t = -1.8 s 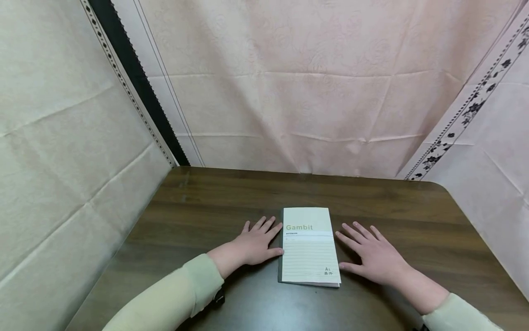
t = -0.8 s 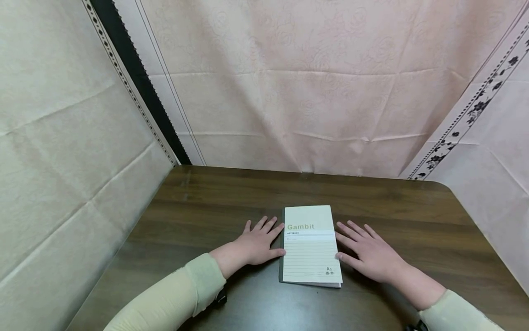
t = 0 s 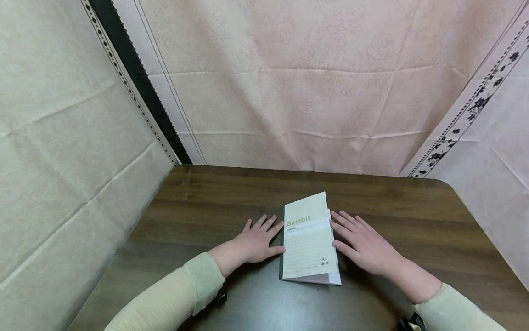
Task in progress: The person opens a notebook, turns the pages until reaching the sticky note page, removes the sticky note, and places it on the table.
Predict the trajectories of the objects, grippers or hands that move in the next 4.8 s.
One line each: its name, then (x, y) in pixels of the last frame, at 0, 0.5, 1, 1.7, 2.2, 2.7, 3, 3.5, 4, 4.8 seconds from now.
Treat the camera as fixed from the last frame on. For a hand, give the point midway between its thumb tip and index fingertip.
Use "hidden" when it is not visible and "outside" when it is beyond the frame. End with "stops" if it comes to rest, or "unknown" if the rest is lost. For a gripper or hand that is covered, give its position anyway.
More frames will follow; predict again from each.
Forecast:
cream-covered lined notebook: (309, 241) (307, 240) (306, 239) (302, 242) (301, 243) (295, 241) (289, 239) (283, 240) stops
right hand: (328, 233) (320, 229) (306, 225) (292, 225) (297, 230) (320, 244) (325, 248) unknown

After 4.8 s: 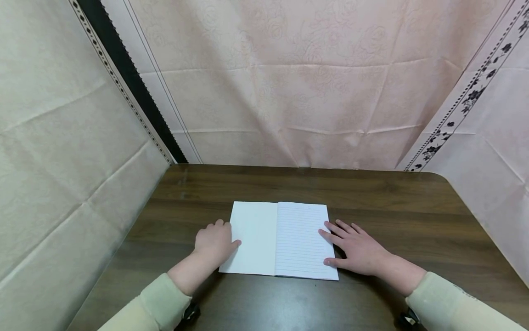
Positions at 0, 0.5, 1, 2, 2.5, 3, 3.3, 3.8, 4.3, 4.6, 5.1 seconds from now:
left hand: (231, 239) (257, 240) (276, 239) unknown

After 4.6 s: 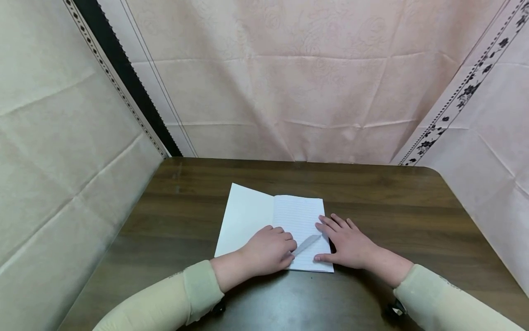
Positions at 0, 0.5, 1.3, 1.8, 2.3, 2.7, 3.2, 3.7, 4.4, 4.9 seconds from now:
left hand: (290, 254) (289, 252) (294, 242) (301, 232) (284, 225) (259, 228) (230, 239) (218, 247) (214, 259) (215, 260)

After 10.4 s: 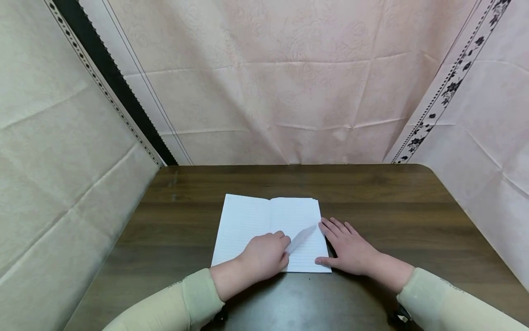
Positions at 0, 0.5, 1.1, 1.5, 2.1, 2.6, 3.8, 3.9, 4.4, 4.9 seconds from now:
left hand: (283, 252) (282, 227) (268, 227) (251, 228) (228, 239) (216, 250) (215, 260) (214, 260) (216, 251) (238, 243)

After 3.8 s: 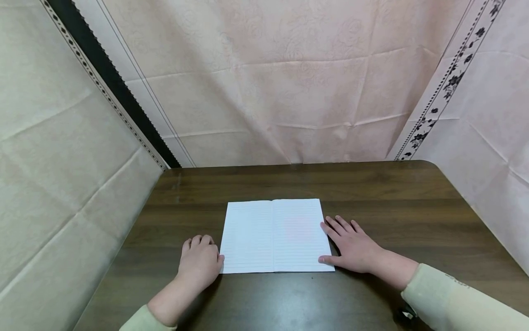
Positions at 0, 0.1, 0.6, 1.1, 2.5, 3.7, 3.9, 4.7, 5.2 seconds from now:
left hand: (217, 260) (217, 261) (219, 251) (240, 243) unknown

